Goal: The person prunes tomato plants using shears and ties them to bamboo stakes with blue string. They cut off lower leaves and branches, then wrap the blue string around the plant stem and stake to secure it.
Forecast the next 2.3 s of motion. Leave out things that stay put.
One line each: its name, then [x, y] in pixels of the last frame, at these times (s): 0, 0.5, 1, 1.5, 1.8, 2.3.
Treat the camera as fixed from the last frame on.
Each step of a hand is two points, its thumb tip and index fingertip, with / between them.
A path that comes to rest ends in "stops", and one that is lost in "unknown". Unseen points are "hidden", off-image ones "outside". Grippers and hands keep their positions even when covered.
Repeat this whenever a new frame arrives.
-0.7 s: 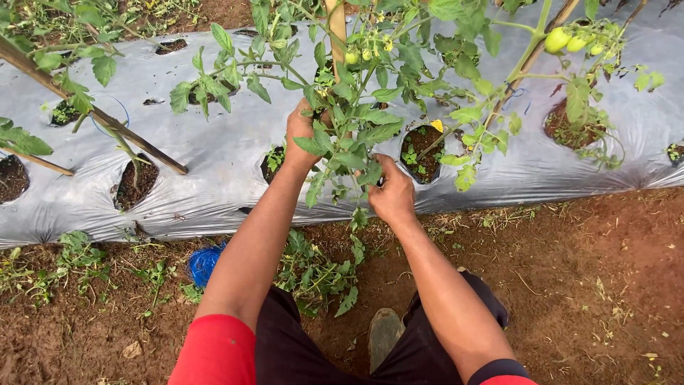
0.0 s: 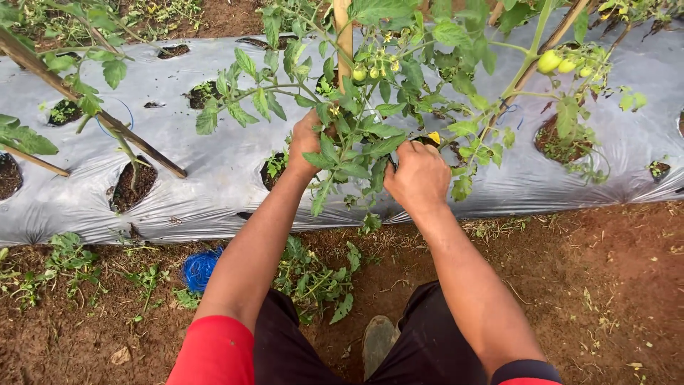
black-handled pruning shears: [391, 163] [398, 168] [406, 173] [397, 151] [396, 155] [395, 215]
left hand: [332, 129]/[336, 123] [333, 133]/[331, 131] [344, 120]/[342, 112] [339, 123]/[335, 113] [339, 124]/[333, 114] [330, 124]/[326, 110]
right hand: [391, 168]/[401, 160] [403, 129]/[409, 133] [410, 194]/[409, 171] [387, 157]/[402, 156] [392, 165]/[401, 151] [394, 225]/[398, 208]

